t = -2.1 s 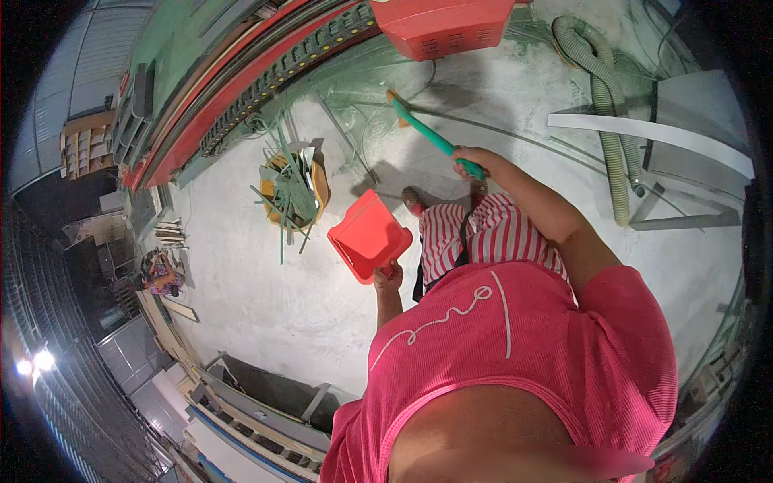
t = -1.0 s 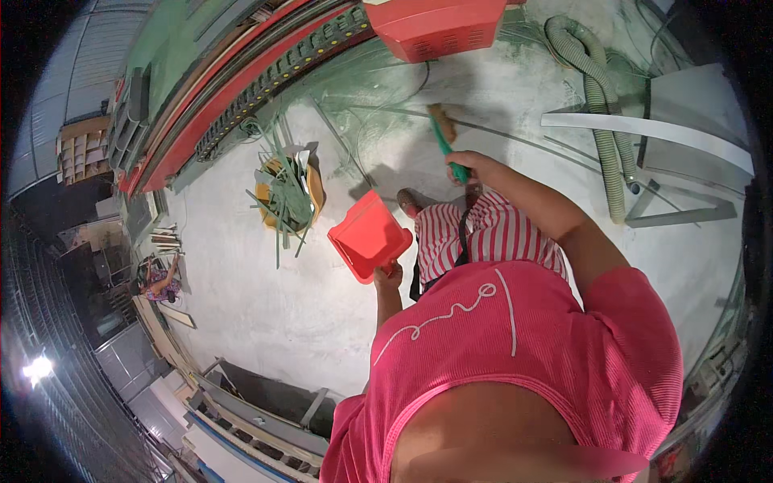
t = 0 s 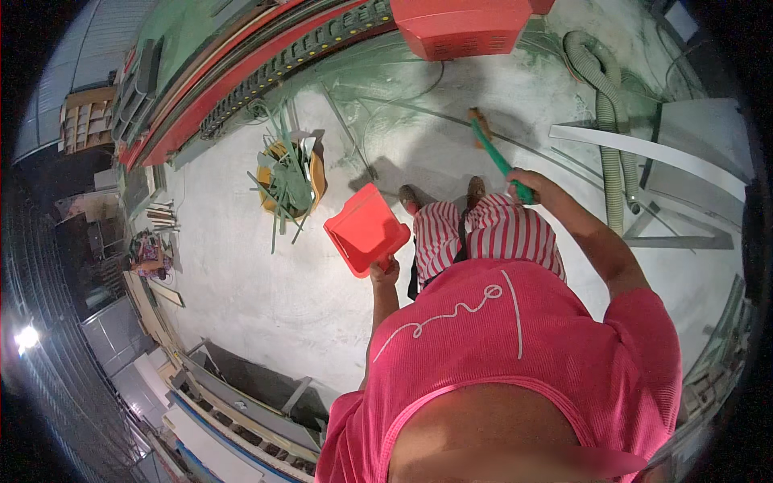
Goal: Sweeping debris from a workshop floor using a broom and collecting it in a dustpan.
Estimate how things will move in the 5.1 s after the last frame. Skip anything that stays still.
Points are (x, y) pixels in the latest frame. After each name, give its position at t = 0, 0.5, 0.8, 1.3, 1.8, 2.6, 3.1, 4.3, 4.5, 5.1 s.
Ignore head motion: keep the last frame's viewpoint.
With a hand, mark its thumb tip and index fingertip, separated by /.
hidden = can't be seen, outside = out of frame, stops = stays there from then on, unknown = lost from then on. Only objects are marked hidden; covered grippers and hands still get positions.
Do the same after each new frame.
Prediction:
green-handled broom: (495, 155) (426, 148) (457, 152) (519, 151) (542, 109) (445, 97) (405, 130) (542, 124) (508, 114) (458, 130)
red plastic dustpan: (366, 231) (363, 256) (367, 263) (357, 243) (366, 245) (358, 250) (347, 231) (365, 241) (363, 247) (372, 237)
green dust and scraps: (377, 103) (366, 105) (363, 99) (361, 101) (361, 101) (354, 82) (348, 85) (361, 106) (361, 106) (376, 97)
left hand: (378, 257)/(381, 250) (378, 275)/(381, 268) (381, 282)/(388, 277) (374, 265)/(378, 261) (378, 272)/(382, 265) (371, 274)/(375, 268) (363, 259)/(367, 254) (374, 268)/(377, 263) (384, 263)/(386, 258) (379, 264)/(383, 258)
right hand: (506, 177)/(509, 180) (460, 159)/(462, 161) (492, 172)/(488, 167) (547, 183)/(544, 172) (550, 147)/(556, 138) (463, 126)/(466, 116) (457, 162)/(450, 146) (541, 145)/(542, 150) (511, 128)/(513, 131) (489, 164)/(490, 164)

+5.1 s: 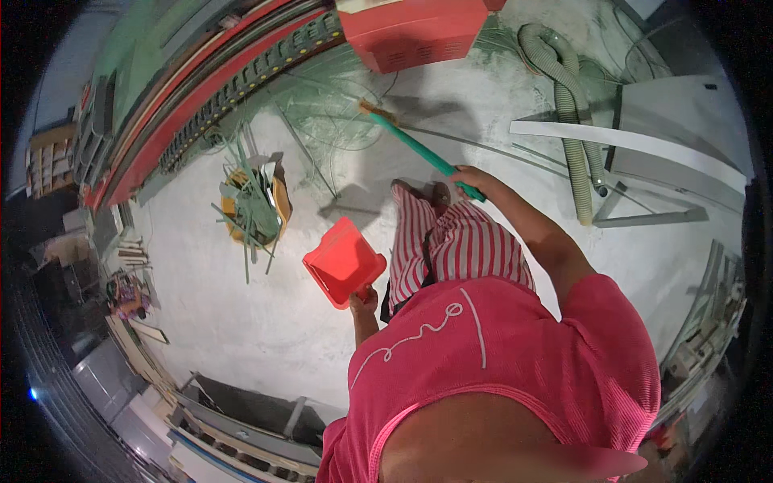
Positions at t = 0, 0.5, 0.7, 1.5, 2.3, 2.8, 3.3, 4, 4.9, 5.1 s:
green-handled broom: (419, 147) (524, 128) (549, 116) (569, 100) (557, 84) (531, 66) (528, 67) (497, 61) (550, 72) (562, 83)
red plastic dustpan: (344, 262) (322, 195) (323, 180) (379, 148) (380, 205) (391, 189) (389, 198) (392, 199) (388, 186) (393, 191)
green dust and scraps: (332, 118) (337, 102) stops
left hand: (355, 288)/(357, 282) (327, 229)/(331, 224) (327, 214)/(332, 210) (389, 183)/(393, 177) (398, 223)/(400, 221) (405, 215)/(408, 213) (407, 223)/(410, 218) (407, 221)/(413, 221) (405, 215)/(409, 209) (417, 215)/(418, 212)
right hand: (453, 179)/(454, 178) (523, 162)/(524, 163) (539, 138)/(538, 142) (577, 121)/(576, 127) (565, 111)/(564, 115) (523, 83)/(525, 87) (546, 93)/(544, 93) (502, 79)/(504, 81) (581, 100)/(578, 101) (570, 94)/(569, 97)

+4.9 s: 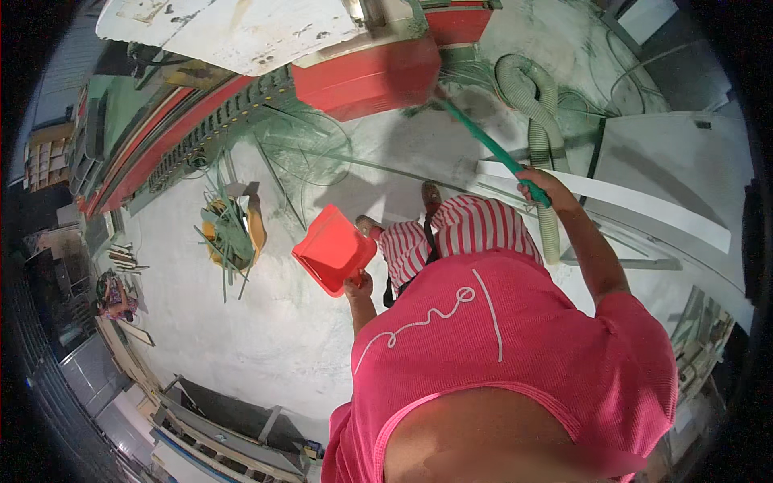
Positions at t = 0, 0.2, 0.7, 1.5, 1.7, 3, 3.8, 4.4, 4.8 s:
green-handled broom: (489, 142) (505, 150) (432, 145) (524, 147) (534, 143) (454, 142) (345, 182) (374, 151) (327, 179)
red plastic dustpan: (333, 249) (336, 256) (334, 263) (334, 251) (331, 248) (329, 272) (334, 319) (304, 308) (324, 316)
green dust and scraps: (302, 149) (302, 149) (302, 149) (302, 149) (302, 149) (302, 149) (272, 186) (277, 173) (275, 179)
left hand: (348, 275)/(352, 270) (356, 279)/(358, 274) (351, 286)/(353, 281) (344, 280)/(348, 275) (342, 274)/(345, 271) (349, 290)/(354, 287) (356, 321)/(356, 317) (328, 322)/(329, 316) (344, 325)/(346, 320)
right hand: (519, 174)/(518, 173) (512, 163)/(511, 165) (449, 162)/(451, 161) (533, 143)/(534, 147) (560, 154)/(560, 160) (449, 153)/(453, 153) (375, 186)/(377, 180) (377, 158)/(382, 157) (351, 186)/(355, 183)

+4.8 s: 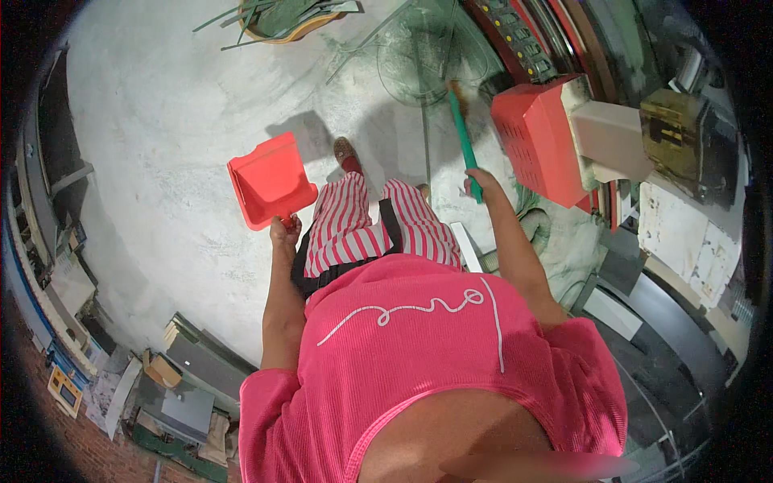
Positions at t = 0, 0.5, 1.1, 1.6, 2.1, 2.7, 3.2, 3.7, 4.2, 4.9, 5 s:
green-handled broom: (464, 139) (481, 193) (462, 142) (453, 152) (366, 149) (448, 157) (289, 197) (233, 210) (295, 107) (309, 128) (303, 132)
red plastic dustpan: (272, 181) (272, 157) (275, 149) (281, 169) (296, 242) (293, 271) (270, 257) (272, 283) (233, 244) (240, 217) (241, 216)
green dust and scraps: (429, 58) (432, 58) (434, 61) (437, 61) (429, 57) (436, 59) (423, 65) (410, 51) (405, 46) (411, 48) (415, 48)
left hand: (279, 212)/(286, 211) (274, 191)/(283, 189) (274, 185)/(283, 183) (289, 206)/(298, 203) (315, 270)/(322, 264) (316, 287)/(318, 282) (293, 278)/(297, 273) (297, 295)/(298, 289) (256, 265)/(260, 260) (256, 240)/(260, 236) (257, 240)/(262, 236)
right hand: (467, 171)/(468, 172) (483, 207)/(483, 212) (462, 147)/(462, 154) (475, 198)/(474, 204) (394, 169)/(401, 176) (485, 183)/(489, 193) (352, 202)/(362, 201) (257, 203)/(264, 200) (343, 107)/(347, 116) (372, 156)/(378, 164) (362, 155)/(368, 164)

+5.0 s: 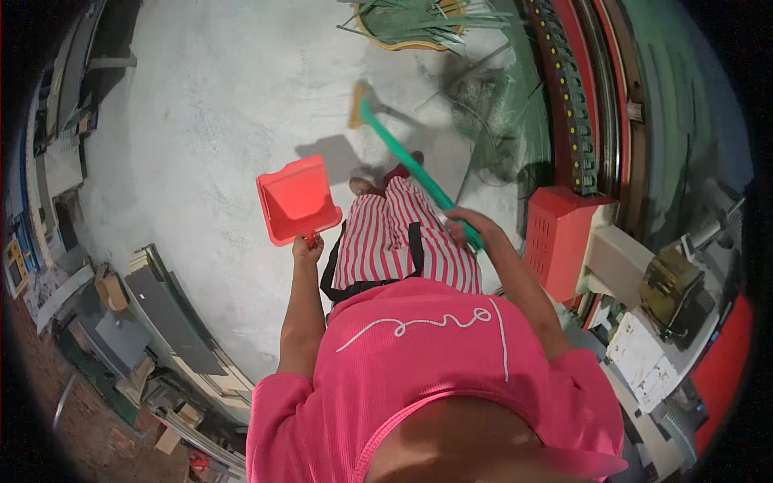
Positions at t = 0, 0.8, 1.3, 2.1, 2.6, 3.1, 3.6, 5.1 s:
green-handled broom: (411, 165) (497, 142) (477, 145) (471, 196) (459, 257) (458, 263) (460, 265) (500, 82)
red plastic dustpan: (297, 200) (320, 141) (352, 99) (385, 67) (440, 69) (467, 69) (461, 69) (448, 7)
green dust and scraps: (498, 118) (505, 111) (506, 126) (512, 119) (512, 137) (512, 137) (512, 137) (506, 121)
left hand: (305, 231)/(310, 228) (317, 178)/(325, 175) (337, 132)/(343, 134) (358, 74)/(360, 85) (410, 66)/(411, 76) (447, 65)/(441, 73) (436, 63)/(435, 71) outside
right hand: (452, 212)/(454, 222) (515, 175)/(511, 181) (484, 197)/(482, 199) (442, 250)/(440, 251) (437, 286)/(429, 290) (432, 295)/(426, 299) (426, 299)/(419, 303) (479, 92)/(473, 93)

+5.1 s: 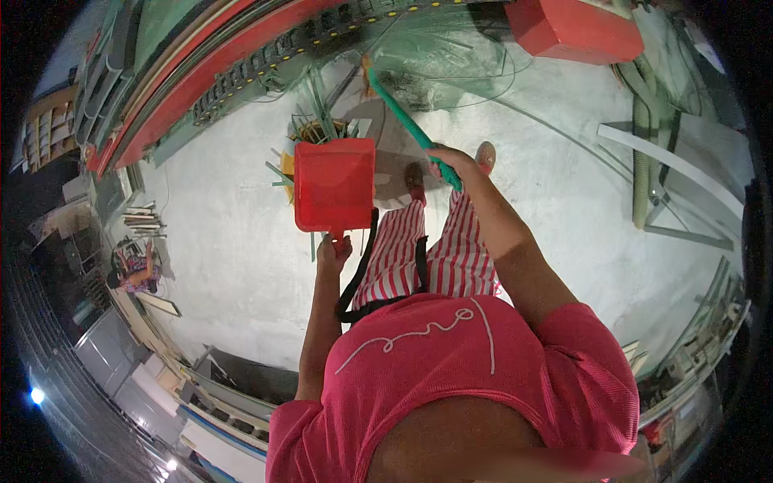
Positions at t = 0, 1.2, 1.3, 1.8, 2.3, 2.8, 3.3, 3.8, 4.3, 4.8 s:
green-handled broom: (408, 123) (430, 137) (462, 155) (441, 157) (462, 182) (444, 177) (469, 202) (433, 209) (467, 204) (419, 150)
red plastic dustpan: (335, 185) (334, 190) (337, 187) (346, 177) (339, 188) (350, 180) (344, 185) (332, 183) stops
green dust and scraps: (435, 70) (439, 60) (442, 53) (449, 60) (441, 62) (454, 66) (440, 59) (430, 53) stops
left hand: (330, 232)/(336, 232) (325, 229)/(330, 233) (331, 226)/(334, 229) (337, 215)/(338, 216) (335, 225)/(337, 226) (353, 226)/(347, 217) (347, 234)/(340, 225) (335, 227)/(328, 222) (337, 235)/(328, 229) (334, 235)/(329, 232)
right hand: (427, 151)/(428, 153) (453, 155)/(449, 165) (479, 186)/(477, 192) (458, 195)/(452, 200) (485, 214)/(479, 223) (464, 224)/(462, 222) (487, 240)/(481, 233) (456, 231)/(453, 220) (498, 245)/(494, 234) (448, 172)/(446, 183)

